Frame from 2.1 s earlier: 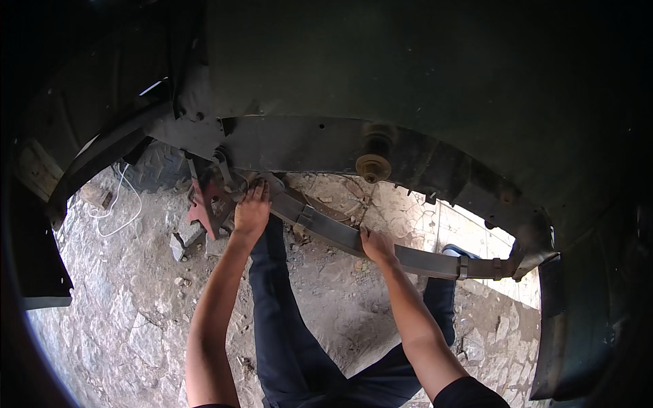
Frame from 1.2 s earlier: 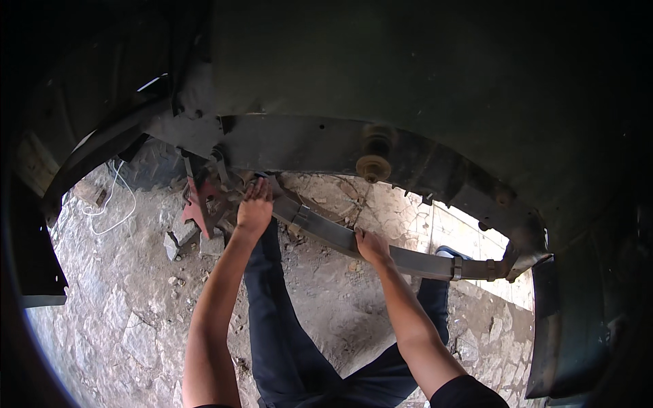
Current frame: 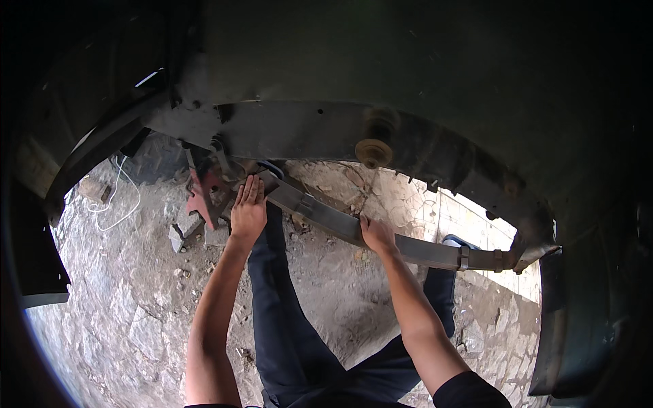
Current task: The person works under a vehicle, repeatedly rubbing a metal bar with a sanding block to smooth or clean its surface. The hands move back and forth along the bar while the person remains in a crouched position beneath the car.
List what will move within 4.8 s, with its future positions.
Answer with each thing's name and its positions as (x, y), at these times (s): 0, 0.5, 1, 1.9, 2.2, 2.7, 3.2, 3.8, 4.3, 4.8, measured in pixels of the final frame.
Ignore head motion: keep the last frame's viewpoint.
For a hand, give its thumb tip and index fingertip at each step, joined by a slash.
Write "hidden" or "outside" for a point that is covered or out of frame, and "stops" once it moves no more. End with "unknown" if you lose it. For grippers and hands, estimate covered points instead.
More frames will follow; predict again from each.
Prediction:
reddish-brown sanding pad: (258, 185) (266, 200) (300, 212) (301, 198) (303, 197) (302, 204) (289, 205) (299, 212) (296, 215) (290, 210)
left hand: (263, 198)/(260, 181) (278, 214)/(279, 199) (302, 222)/(301, 206) (308, 208)/(306, 191) (309, 210)/(308, 193) (309, 216)/(310, 202) (299, 218)/(296, 200) (315, 238)/(307, 206) (303, 233)/(307, 206) (294, 223)/(295, 204)

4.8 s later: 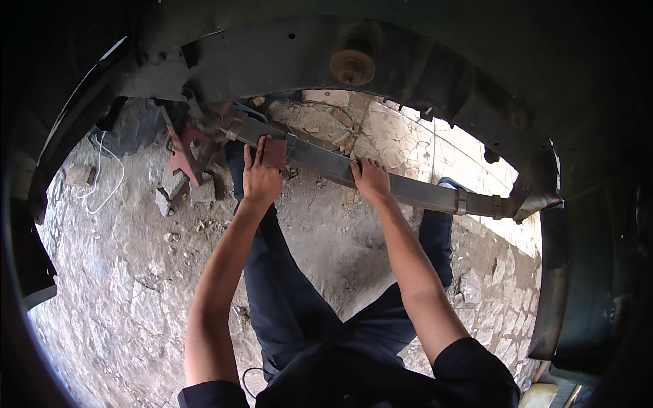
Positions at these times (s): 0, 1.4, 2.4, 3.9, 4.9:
reddish-brown sanding pad: (273, 153) (340, 165) (426, 178) (424, 185) (384, 184)
left hand: (279, 167)/(279, 146) (341, 179)/(333, 164) (305, 132)/(295, 138) stops
right hand: (353, 163)/(361, 160) (343, 163)/(349, 152) (405, 196)/(412, 174) (391, 202)/(419, 177) (364, 212)/(385, 180)

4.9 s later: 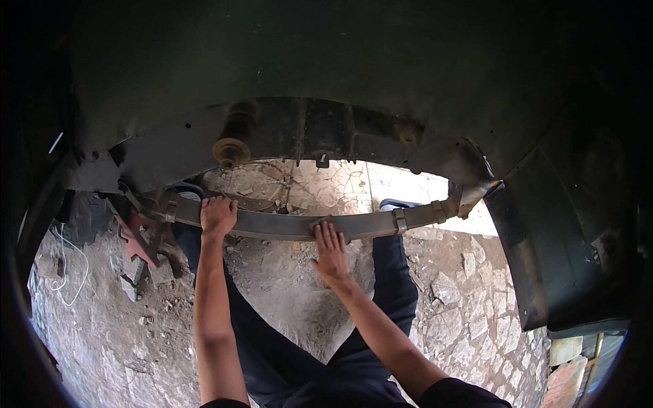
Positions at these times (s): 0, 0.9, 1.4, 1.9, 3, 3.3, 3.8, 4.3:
reddish-brown sanding pad: (322, 227) (347, 228) (310, 233) (330, 235) (331, 235) (336, 235) (339, 237) (301, 241)
left hand: (235, 201)/(227, 207) (236, 202)/(229, 207) (236, 201)/(229, 206) (237, 201)/(231, 205) (233, 198)/(224, 196) (235, 197)/(227, 199) (234, 196)/(226, 194) (230, 195)/(222, 189)
right hand: (312, 259)/(323, 224) (333, 256)/(341, 222) (294, 265)/(304, 230) (313, 261)/(324, 229) (318, 250)/(331, 221) (320, 251)/(332, 222) (325, 251)/(337, 224) (282, 259)/(296, 231)

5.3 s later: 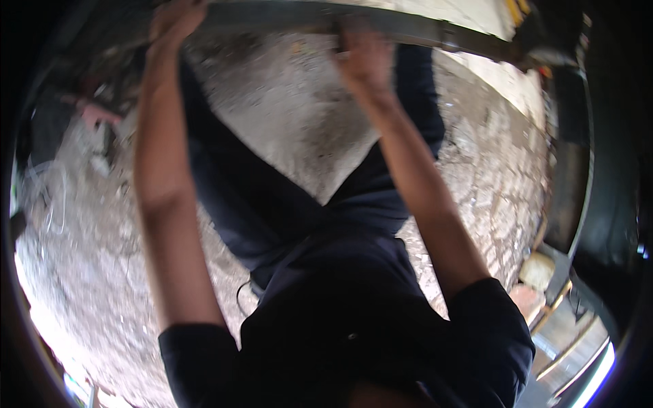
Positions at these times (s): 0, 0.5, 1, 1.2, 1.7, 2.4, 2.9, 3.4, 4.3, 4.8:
reddish-brown sanding pad: (350, 36) (329, 34) (342, 35) (340, 32) (326, 29) (342, 26) (337, 27) (339, 26) (342, 20) (332, 15)
left hand: outside outside outside outside outside/(195, 2) outside stops
right hand: (339, 49)/(354, 21) (323, 47)/(327, 17) (335, 36)/(337, 18) (334, 40)/(336, 21) (325, 39)/(323, 23) (330, 28)/(340, 8) (330, 42)/(332, 17) (329, 38)/(332, 16) (313, 36)/(335, 6) (296, 30)/(331, 0)

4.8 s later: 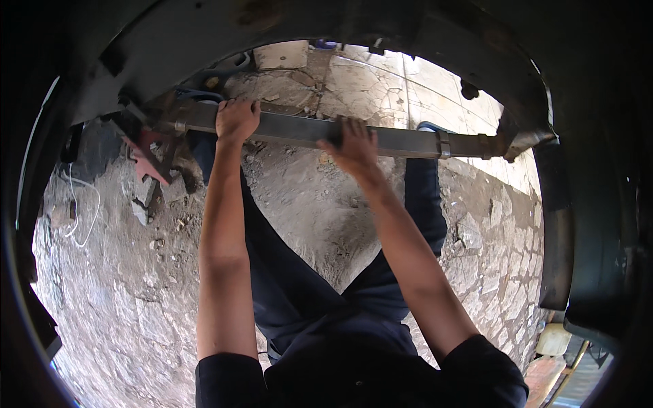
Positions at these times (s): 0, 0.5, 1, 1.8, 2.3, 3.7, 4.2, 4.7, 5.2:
reddish-brown sanding pad: (344, 133) (372, 149) (329, 148) (339, 155) (324, 136) (341, 133) (361, 146) (339, 158) (338, 138)
right hand: (316, 147)/(343, 118) (348, 162)/(374, 134) (313, 171)/(330, 136) (328, 172)/(342, 137) (306, 153)/(328, 119) (320, 144)/(344, 121) (339, 155)/(361, 130) (324, 176)/(340, 144) (320, 152)/(340, 125)

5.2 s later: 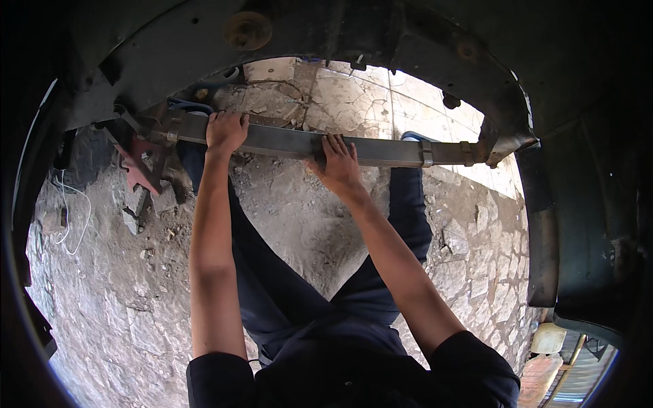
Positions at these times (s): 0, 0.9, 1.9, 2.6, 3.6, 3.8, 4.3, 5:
reddish-brown sanding pad: (325, 150) (353, 147) (333, 164) (316, 150) (320, 154) (331, 154) (337, 165) (314, 148)
right hand: (307, 163)/(328, 137) (317, 157)/(331, 133) (322, 177)/(332, 153) (305, 162)/(319, 136) (314, 168)/(319, 142) (323, 169)/(331, 142) (329, 181)/(338, 152) (304, 164)/(317, 134)

